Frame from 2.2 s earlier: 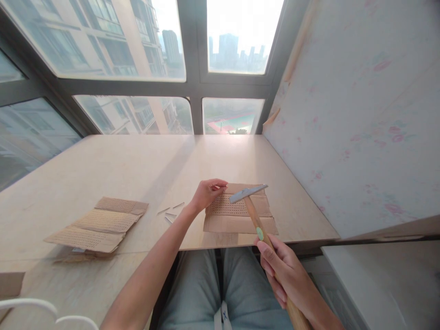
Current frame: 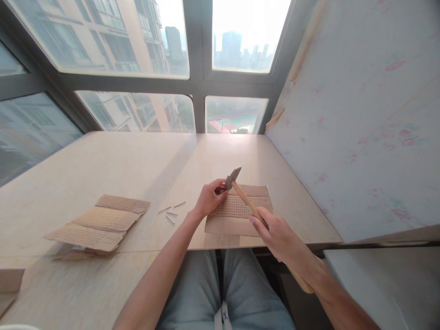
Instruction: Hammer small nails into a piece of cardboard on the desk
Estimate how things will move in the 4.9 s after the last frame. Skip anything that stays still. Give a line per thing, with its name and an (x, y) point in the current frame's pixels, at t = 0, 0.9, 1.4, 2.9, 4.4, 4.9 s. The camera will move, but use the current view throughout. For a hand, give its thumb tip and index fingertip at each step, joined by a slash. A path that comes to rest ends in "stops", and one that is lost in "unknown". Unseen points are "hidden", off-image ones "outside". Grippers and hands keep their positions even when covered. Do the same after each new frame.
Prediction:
wooden-handled hammer: (253, 210) (253, 210) (254, 208) (273, 229) (286, 253) (302, 268)
small nail: (164, 209) (164, 209) (164, 209) hidden (166, 200) (193, 195)
left hand: (228, 192)/(231, 183) (223, 199)/(217, 186) (224, 199)/(220, 188) (166, 214)/(170, 208) (163, 202)/(162, 204) (191, 193)/(191, 192)
right hand: (253, 218)/(256, 227) (252, 217)/(254, 226) (253, 216)/(256, 227) (273, 252)/(278, 261) (288, 283)/(283, 285) (306, 304)/(296, 299)

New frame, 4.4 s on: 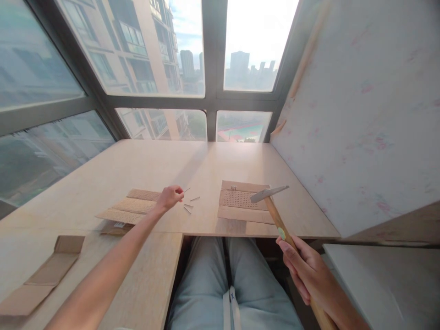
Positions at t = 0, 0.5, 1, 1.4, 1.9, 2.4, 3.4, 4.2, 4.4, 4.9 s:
wooden-handled hammer: (280, 225) (290, 232) (294, 225) (284, 215) (271, 209) (272, 210) (261, 197) stops
small nail: (186, 191) (210, 183) (236, 181) (236, 179) (238, 180) (239, 183) stops
left hand: (183, 194)/(183, 196) (209, 183)/(208, 183) (234, 179)/(233, 177) (236, 177)/(237, 178) (240, 178)/(239, 176) (240, 181)/(240, 180) (239, 183)/(239, 177) (241, 185)/(237, 172) stops
right hand: (280, 242)/(278, 251) (290, 250)/(286, 257) (294, 241)/(291, 251) (282, 227)/(283, 240) (268, 218)/(269, 230) (270, 218)/(272, 231) (259, 202)/(260, 210) stops

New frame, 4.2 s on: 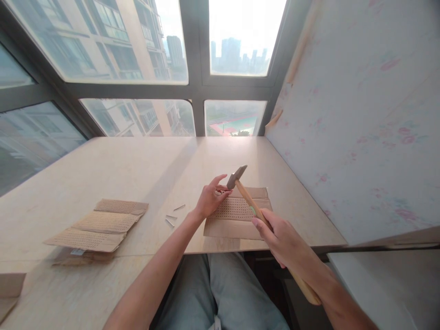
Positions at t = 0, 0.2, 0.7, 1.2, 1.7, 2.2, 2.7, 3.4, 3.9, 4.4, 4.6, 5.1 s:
wooden-handled hammer: (257, 211) (257, 209) (255, 210) (256, 210) (255, 210) (254, 209) (254, 213) (253, 210) (256, 207) (248, 209) (249, 206) (247, 201)
perforated cardboard piece: (238, 212) (238, 212) (238, 212) (238, 212) (238, 212) (238, 212) (238, 212) (238, 212) (236, 211) (238, 208) (238, 206) (238, 201)
left hand: (232, 192)/(227, 175) (231, 191)/(227, 176) (232, 191)/(227, 176) (232, 192)/(227, 176) (231, 192)/(226, 177) (230, 193)/(225, 178) (228, 194)/(225, 178) (212, 215)/(198, 206) (214, 215)/(211, 216) (214, 212)/(212, 213) (215, 212)/(213, 212) (215, 207)/(213, 207)
right hand: (255, 219)/(259, 229) (255, 217)/(259, 228) (255, 218)/(257, 227) (254, 217)/(257, 226) (255, 220)/(256, 229) (255, 218)/(258, 226) (253, 220)/(257, 228) (253, 219)/(257, 228) (254, 217)/(256, 225) (249, 217)/(251, 224) (248, 214)/(248, 220) (245, 207)/(248, 215)

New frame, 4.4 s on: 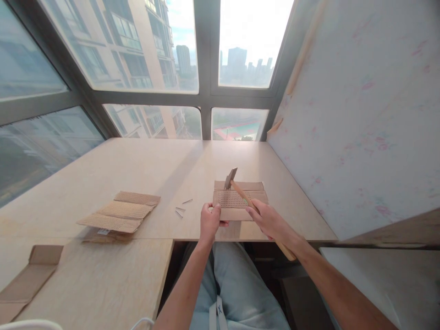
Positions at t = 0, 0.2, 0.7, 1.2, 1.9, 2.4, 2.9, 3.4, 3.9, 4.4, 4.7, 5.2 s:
wooden-handled hammer: (249, 201) (249, 199) (248, 194) (256, 188) (277, 185) (249, 214) (256, 244) (253, 223) (254, 174) (254, 172) (252, 173) (258, 176)
perforated cardboard piece: (240, 201) (240, 200) (240, 196) (238, 184) stops
small nail: (179, 214) (179, 214) (179, 214) (179, 214) hidden hidden hidden (178, 217) (206, 169) (230, 164) (233, 167) (233, 170)
left hand: (219, 204)/(217, 205) (220, 204)/(218, 204) (220, 200)/(218, 200) (221, 188)/(218, 189) (177, 216)/(176, 210) (178, 216)/(180, 213) (177, 215)/(177, 217) (176, 215)/(176, 218) (205, 169)/(203, 165) (231, 162)/(229, 163) (234, 164)/(232, 167) (235, 166)/(233, 169)
right hand: (249, 207)/(251, 213) (248, 205)/(249, 210) (246, 199)/(248, 205) (252, 191)/(256, 199) (268, 189)/(265, 187) (243, 219)/(249, 227) (249, 250)/(253, 260) (247, 230)/(251, 241) (249, 174)/(250, 182) (248, 170)/(249, 177) (246, 172)/(248, 178) (251, 177)/(253, 182)

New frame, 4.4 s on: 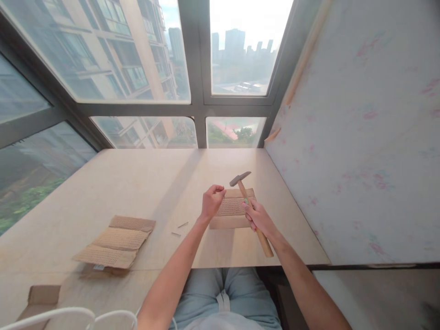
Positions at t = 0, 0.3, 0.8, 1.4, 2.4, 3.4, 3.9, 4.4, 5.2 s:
left hand: (225, 190)/(223, 190) (229, 191)/(227, 192) (230, 191)/(229, 192) (227, 193)/(227, 193) (227, 193)/(228, 193) (227, 194)/(227, 194) (227, 195)/(227, 197) (225, 198)/(226, 194) (220, 201)/(216, 193)
right hand: (242, 203)/(244, 208) (240, 206)/(243, 211) (245, 212)/(248, 215) (244, 211)/(247, 214) (241, 210)/(242, 212) (243, 209)/(244, 214) (242, 213)/(242, 216) stops

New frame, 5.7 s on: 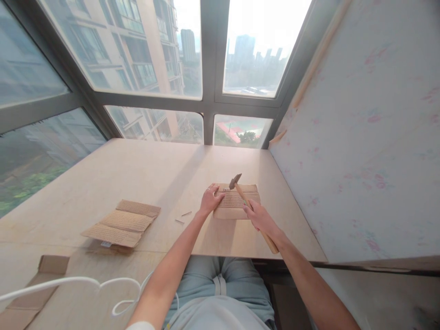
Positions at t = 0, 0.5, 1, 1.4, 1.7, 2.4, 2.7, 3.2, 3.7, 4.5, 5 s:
wooden-handled hammer: (248, 204) (248, 203) (248, 203) (246, 203) (248, 203) (253, 206) (252, 208) (251, 210) (251, 211) (262, 218) (259, 227)
left hand: (223, 194)/(220, 187) (223, 194)/(220, 187) (223, 194)/(220, 187) (223, 194)/(220, 187) (225, 190)/(224, 184) (228, 189)/(230, 190) (228, 187)/(230, 189) (228, 188)/(231, 191) (227, 188)/(231, 191) (180, 221)/(177, 213) (176, 223)/(178, 224)
right hand: (244, 205)/(245, 210) (245, 205)/(245, 210) (245, 205)/(245, 210) (243, 206)/(244, 211) (244, 204)/(246, 210) (249, 208)/(249, 211) (248, 209)/(249, 213) (247, 212)/(248, 216) (247, 212)/(248, 215) (255, 219)/(255, 223) (251, 230)/(252, 234)

